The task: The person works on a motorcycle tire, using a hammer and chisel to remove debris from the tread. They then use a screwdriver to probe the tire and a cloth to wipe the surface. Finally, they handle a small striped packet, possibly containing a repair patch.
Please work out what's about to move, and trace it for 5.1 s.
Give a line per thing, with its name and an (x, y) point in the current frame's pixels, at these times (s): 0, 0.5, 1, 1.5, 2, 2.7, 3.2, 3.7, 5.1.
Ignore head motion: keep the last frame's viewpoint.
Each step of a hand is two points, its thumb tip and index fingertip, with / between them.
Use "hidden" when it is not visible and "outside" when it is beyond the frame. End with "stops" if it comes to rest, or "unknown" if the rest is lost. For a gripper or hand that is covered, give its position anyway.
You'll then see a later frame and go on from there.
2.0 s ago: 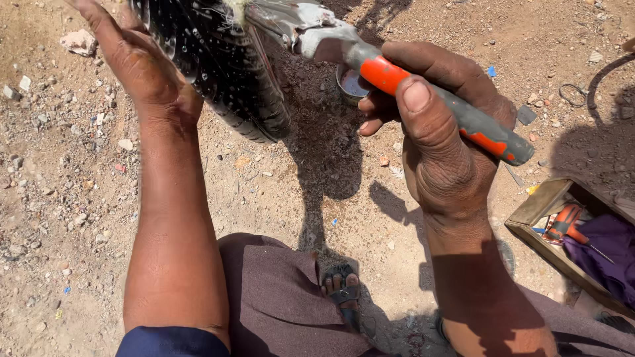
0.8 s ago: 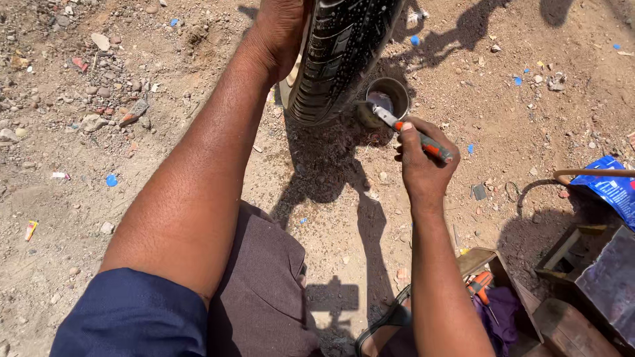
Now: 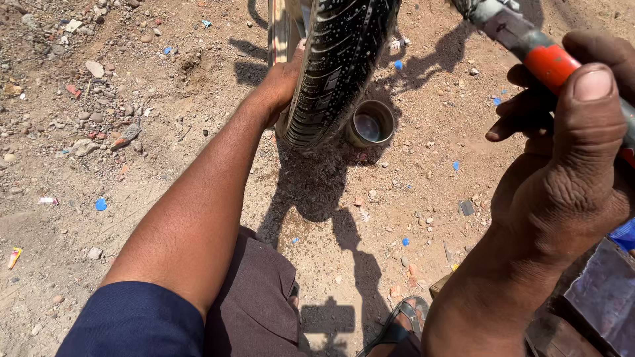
paintbrush with orange and grey handle: (541, 58) (383, 148) (316, 202) (307, 211) (335, 175) (343, 139) (480, 108) (455, 125) (385, 141)
motorcycle wheel with black tire: (337, 67) (333, 62) (340, 67) (336, 69) (337, 57) (320, 73) (328, 77) (322, 78) (339, 91)
left hand: (300, 45)/(299, 68) (294, 37)/(301, 62) (302, 34)/(298, 56) (295, 10)/(322, 38) (293, 51)/(294, 71) (292, 30)/(310, 34) (301, 60)/(314, 34) (300, 17)/(313, 17) (305, 47)/(296, 35)
right hand: (561, 111)/(551, 80) (399, 162)/(399, 140) (305, 205)/(310, 190) (300, 216)/(303, 199) (339, 180)/(348, 158) (349, 143)/(362, 113) (475, 143)/(481, 114) (471, 154)/(465, 131) (378, 136)/(385, 134)

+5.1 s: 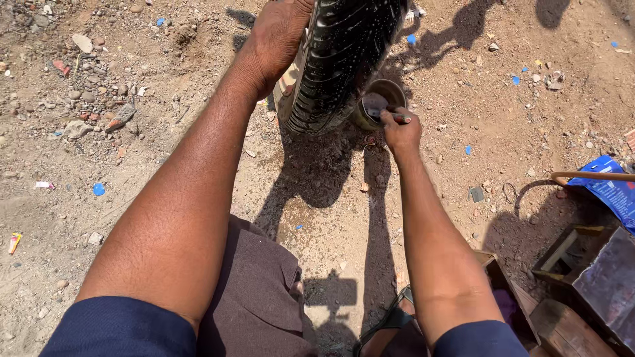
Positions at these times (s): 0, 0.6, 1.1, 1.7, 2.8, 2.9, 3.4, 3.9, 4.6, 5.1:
paintbrush with orange and grey handle: (390, 116) (343, 171) (381, 97) (444, 114) (612, 135) (435, 117) (518, 108) (418, 108) (518, 84) (500, 90)
motorcycle wheel with black tire: (342, 60) (335, 55) (324, 77) (320, 53) (322, 45) (327, 52) (322, 53) (328, 57) (320, 57) (321, 56)
left hand: (304, 8)/outside (302, 7)/(301, 32) outside/(320, 2) outside (309, 18)/(307, 37) (315, 43)/(314, 56) (311, 16)/(303, 29) outside (317, 13)/(297, 11) outside/(296, 4)
right hand: (383, 111)/(391, 108) (343, 169)/(346, 148) (398, 133)/(396, 108) (477, 136)/(460, 119) (549, 135)/(523, 103) (455, 141)/(442, 118) (445, 112)/(438, 88) (429, 113)/(424, 113) (526, 124)/(511, 107) (514, 120)/(490, 108)

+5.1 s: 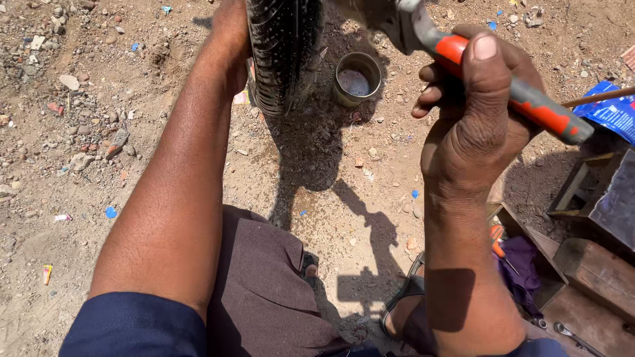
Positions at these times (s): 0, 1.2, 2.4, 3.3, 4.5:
paintbrush with orange and grey handle: (449, 47) (471, 2) (378, 90) (416, 14) (429, 88)
motorcycle wheel with black tire: (285, 52) (287, 48) (331, 37) (300, 41) (323, 26)
left hand: outside/(250, 6) outside (312, 41)/outside (314, 49)/outside (303, 37)/outside
right hand: (465, 76)/(447, 67) outside (377, 88)/(384, 88) (538, 34)/(500, 34) (445, 77)/(435, 82)

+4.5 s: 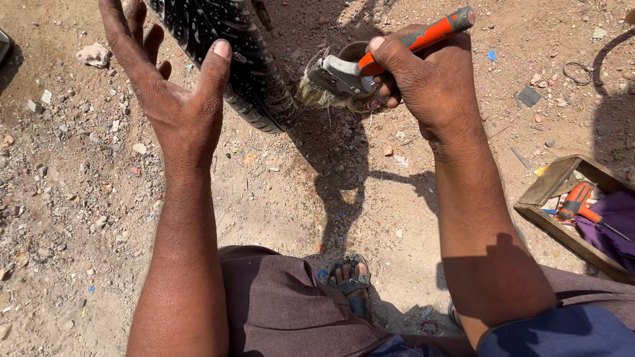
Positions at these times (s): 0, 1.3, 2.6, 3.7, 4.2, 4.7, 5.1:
paintbrush with orange and grey handle: (369, 65) (302, 136) (374, 51) (321, 74) (312, 132) (274, 168) (270, 169)
motorcycle wheel with black tire: (230, 55) (202, 56) (216, 50) (199, 55) (194, 73) (194, 82) (187, 79)
left hand: (213, 76)/(106, 26) (257, 101)/(138, 41) (282, 115)/(188, 107) (167, 73)/(64, 19) (146, 80)/(42, 35) (160, 82)/(71, 62) (160, 86)/(67, 73)
right hand: (379, 48)/(378, 53) (295, 144)/(289, 119) (361, 49)/(380, 39) (346, 65)/(326, 69) (311, 118)/(312, 127) (268, 167)/(258, 120) (264, 161)/(256, 122)

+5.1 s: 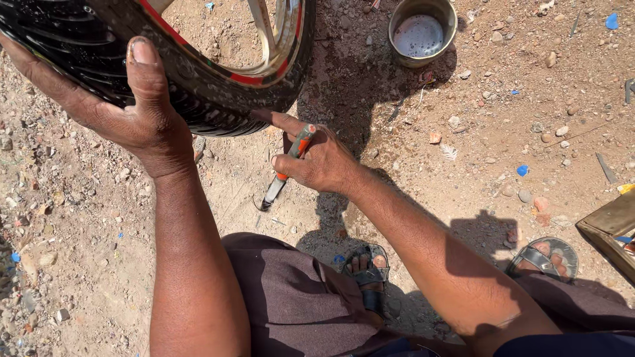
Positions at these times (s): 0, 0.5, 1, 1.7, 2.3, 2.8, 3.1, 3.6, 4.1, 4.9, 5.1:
paintbrush with orange and grey handle: (285, 171) (282, 170) (290, 146) (344, 87) (369, 52) (427, 10) (413, 32) (123, 186) (108, 267) (256, 204) (261, 209)
motorcycle wheel with black tire: (184, 60) (182, 72) (191, 88) (202, 78) (130, 39) (148, 71) (164, 33) (172, 22) (185, 31) (132, 67) (128, 46)
left hand: (149, 73)/(29, 63) (150, 78)/(28, 78) (157, 82)/(41, 80) (180, 83)/(60, 52) (222, 166)/(154, 63) (206, 145)/(123, 40) (233, 149)/(156, 44) (245, 147)/(171, 55) (181, 113)/(180, 65) (135, 69)/(29, 7) (139, 50)/(37, 3)
right hand: (278, 163)/(272, 108) (276, 169)/(258, 106) (288, 131)/(293, 127) (377, 73)/(371, 77) (409, 24)/(404, 29) outside (406, 24)/(417, 21) (74, 206)/(113, 130) (68, 278)/(94, 224) (244, 216)/(262, 194) (245, 220)/(264, 196)

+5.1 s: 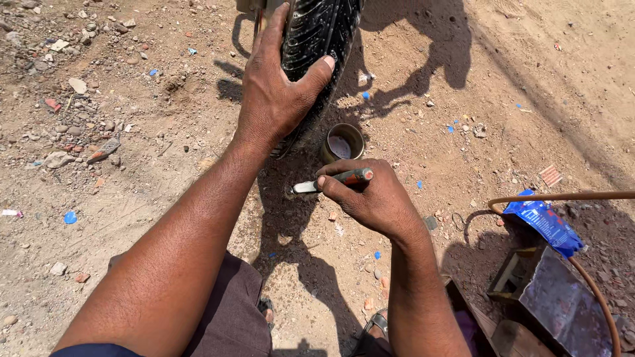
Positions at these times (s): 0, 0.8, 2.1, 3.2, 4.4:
paintbrush with orange and grey handle: (325, 183) (352, 266) (466, 72) (446, 157) (528, 215)
motorcycle wheel with black tire: (313, 60) (307, 58) (313, 56) (333, 59) (333, 59)
small round metal cup: (342, 144) (342, 144) (342, 144) (408, 148) (479, 195)
purple cloth: (468, 332) (468, 332) (468, 332) (468, 332) (487, 344)
left hand: (328, 68)/(281, 7) (324, 92)/(278, 41) (327, 85)/(288, 13) (372, 135)/(372, 75) (427, 238)/(439, 213)
right hand: (319, 184)/(320, 179) (333, 193)/(334, 188) (474, 80)/(465, 69) (399, 168)/(396, 170) (496, 334)/(500, 334)

